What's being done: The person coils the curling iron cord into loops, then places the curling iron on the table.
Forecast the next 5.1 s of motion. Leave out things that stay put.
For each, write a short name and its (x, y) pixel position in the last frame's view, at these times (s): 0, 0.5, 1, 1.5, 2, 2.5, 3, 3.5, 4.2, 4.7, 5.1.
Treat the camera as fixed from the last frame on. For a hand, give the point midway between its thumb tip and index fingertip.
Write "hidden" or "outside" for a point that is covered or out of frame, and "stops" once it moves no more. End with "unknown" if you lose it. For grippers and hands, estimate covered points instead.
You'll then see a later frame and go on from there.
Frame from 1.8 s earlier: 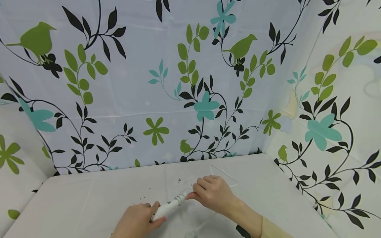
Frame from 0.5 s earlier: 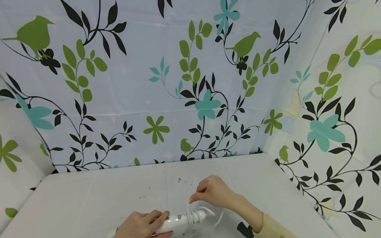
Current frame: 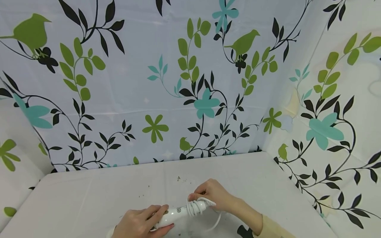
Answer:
white curling iron with cord: (163, 219) (161, 212) (158, 208) (155, 207) (153, 203) (148, 197) (139, 193) (139, 193) (142, 201) (147, 207) (149, 213)
left hand: (168, 217) (167, 209) (166, 203) (162, 203) (158, 198) (152, 194) (143, 189) (144, 190) (146, 199) (150, 209) (153, 215)
right hand: (188, 201) (191, 200) (190, 209) (188, 212) (186, 212) (189, 210) (194, 207) (196, 199) (198, 195) (197, 190) (196, 186)

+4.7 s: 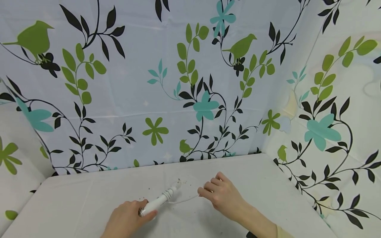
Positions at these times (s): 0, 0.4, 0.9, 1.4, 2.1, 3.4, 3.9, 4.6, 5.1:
white curling iron with cord: (148, 208) (150, 215) (152, 223) (153, 224) (152, 220) (149, 209) (151, 214) (154, 220) (158, 228)
left hand: (151, 211) (154, 217) (155, 224) (153, 228) (156, 223) (153, 205) (154, 214) (158, 221) (163, 226)
right hand: (197, 191) (196, 187) (198, 176) (192, 200) (190, 209) (185, 217) (189, 208) (185, 199) (183, 199)

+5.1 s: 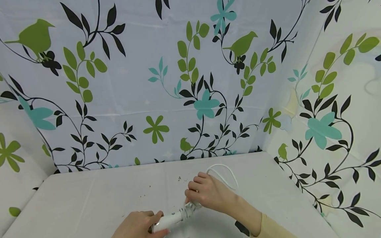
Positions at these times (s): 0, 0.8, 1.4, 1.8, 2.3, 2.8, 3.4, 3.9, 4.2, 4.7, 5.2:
white curling iron with cord: (158, 225) (162, 232) (159, 226) (157, 220) (156, 217) (156, 210) (155, 204) (157, 201) (155, 199) (149, 197) (146, 194)
left hand: (164, 223) (165, 232) (164, 224) (163, 220) (164, 215) (164, 208) (162, 201) (165, 197) (161, 196) (154, 193) (151, 191)
right hand: (184, 197) (183, 199) (182, 201) (186, 199) (185, 196) (182, 202) (182, 198) (181, 208) (181, 210) (186, 211) (185, 212)

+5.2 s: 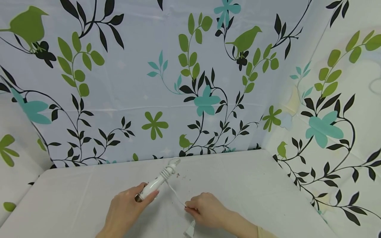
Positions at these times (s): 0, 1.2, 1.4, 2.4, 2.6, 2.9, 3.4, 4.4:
white curling iron with cord: (145, 192) (149, 205) (150, 208) (158, 215) (158, 219) (159, 225) (160, 230) (163, 218)
left hand: (150, 189) (150, 210) (152, 214) (161, 215) (163, 219) (163, 225) (166, 229) (171, 216)
right hand: (184, 210) (191, 200) (188, 198) (180, 191) (180, 191) (182, 194) (183, 188) (175, 193)

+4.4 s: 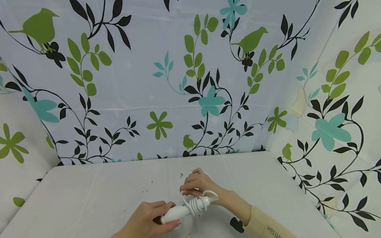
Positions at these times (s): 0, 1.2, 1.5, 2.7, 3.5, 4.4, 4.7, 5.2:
white curling iron with cord: (167, 217) (161, 205) (160, 199) (158, 190) (154, 191) (149, 190) (150, 196) (153, 202)
left hand: (175, 216) (168, 204) (167, 198) (164, 183) (159, 188) (150, 192) (150, 200) (154, 203)
right hand: (179, 193) (188, 188) (186, 191) (182, 207) (186, 213) (192, 212) (196, 198) (189, 189)

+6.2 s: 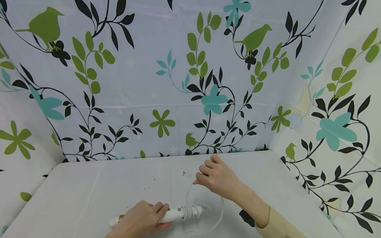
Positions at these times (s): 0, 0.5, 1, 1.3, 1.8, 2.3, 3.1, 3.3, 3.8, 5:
white curling iron with cord: (163, 216) (165, 219) (165, 213) (165, 209) (162, 202) (157, 192) (152, 183) (151, 182) (149, 185) (156, 198)
left hand: (165, 215) (169, 218) (172, 213) (173, 208) (169, 200) (163, 190) (156, 183) (155, 183) (151, 186) (157, 200)
right hand: (196, 179) (191, 180) (184, 187) (182, 194) (187, 187) (184, 190) (188, 198) (190, 202) (193, 203) (191, 190)

